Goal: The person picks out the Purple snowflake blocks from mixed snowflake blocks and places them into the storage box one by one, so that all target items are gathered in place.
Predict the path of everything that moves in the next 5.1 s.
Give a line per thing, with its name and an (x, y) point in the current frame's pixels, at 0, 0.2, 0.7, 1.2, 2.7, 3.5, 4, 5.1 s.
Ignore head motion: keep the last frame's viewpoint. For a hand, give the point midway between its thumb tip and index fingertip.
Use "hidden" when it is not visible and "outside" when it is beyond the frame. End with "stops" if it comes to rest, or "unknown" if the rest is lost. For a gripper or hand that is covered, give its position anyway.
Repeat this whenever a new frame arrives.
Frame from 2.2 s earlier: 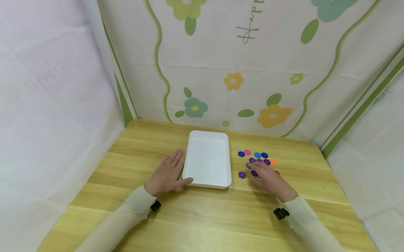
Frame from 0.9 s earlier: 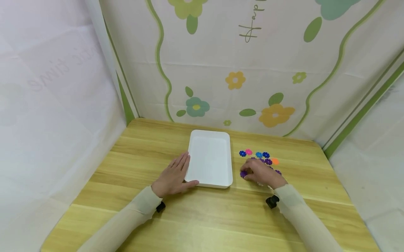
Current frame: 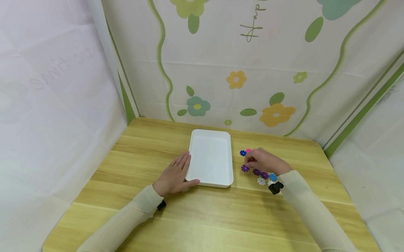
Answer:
purple snowflake block: (245, 168) (241, 164) (222, 161) (201, 167) (196, 175) stops
purple snowflake block: (254, 160) (254, 160) (254, 160) (254, 160) (254, 160) (254, 160) (254, 158) (243, 146)
right hand: (247, 167) (243, 164) (223, 160) (201, 166) (231, 153) (255, 160) (254, 160) (245, 146)

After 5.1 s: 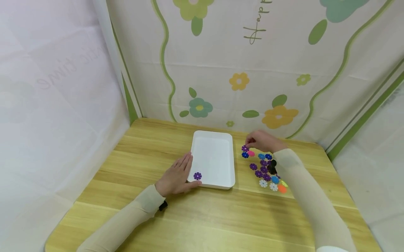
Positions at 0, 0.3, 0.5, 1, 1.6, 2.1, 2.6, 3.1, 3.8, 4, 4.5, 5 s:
purple snowflake block: (245, 148) (229, 148) (219, 150) (203, 157) (200, 165) stops
right hand: (247, 148) (231, 148) (220, 150) (203, 156) (200, 163) (201, 163) (222, 157) (250, 164) (255, 168) (254, 169) (254, 168) (256, 160)

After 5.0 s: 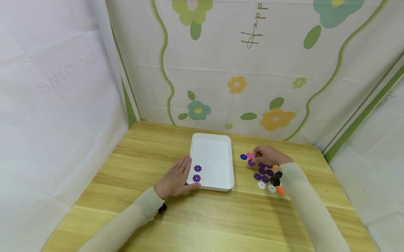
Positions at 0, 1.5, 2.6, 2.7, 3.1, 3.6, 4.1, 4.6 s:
purple snowflake block: (251, 162) (200, 157) (198, 160) stops
right hand: (255, 162) (202, 156) (210, 155) (215, 154) (241, 157) (257, 175) (255, 179) (257, 176)

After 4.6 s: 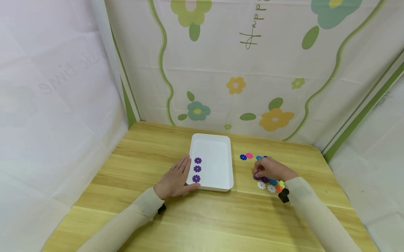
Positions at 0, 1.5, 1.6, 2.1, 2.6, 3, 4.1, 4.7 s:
purple snowflake block: (256, 176) (212, 150) (209, 149) (201, 149) (200, 152) stops
right hand: (257, 176) (214, 151) (210, 150) (202, 149) (201, 152) (203, 152) (264, 175) (265, 183)

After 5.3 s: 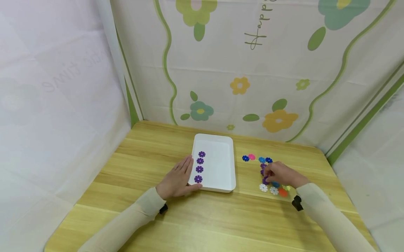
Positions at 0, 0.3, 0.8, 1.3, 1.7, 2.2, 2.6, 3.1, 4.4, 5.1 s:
purple snowflake block: (265, 181) (261, 170) (245, 154) (222, 147) (209, 145) (204, 145) stops
right hand: (266, 182) (264, 171) (248, 154) (224, 147) (211, 146) (205, 145) (206, 146) (228, 144) (280, 181) (280, 175)

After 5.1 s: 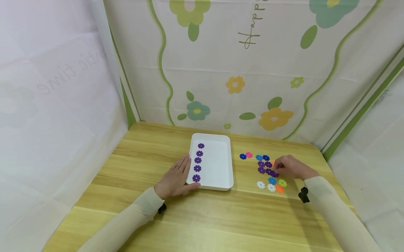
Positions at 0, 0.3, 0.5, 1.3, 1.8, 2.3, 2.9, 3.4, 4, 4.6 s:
purple snowflake block: (275, 174) (269, 165) (262, 163) (224, 168) (219, 178) stops
right hand: (277, 172) (272, 165) (265, 162) (224, 168) (219, 177) (218, 179) (234, 168) (267, 166) (270, 174) (269, 172)

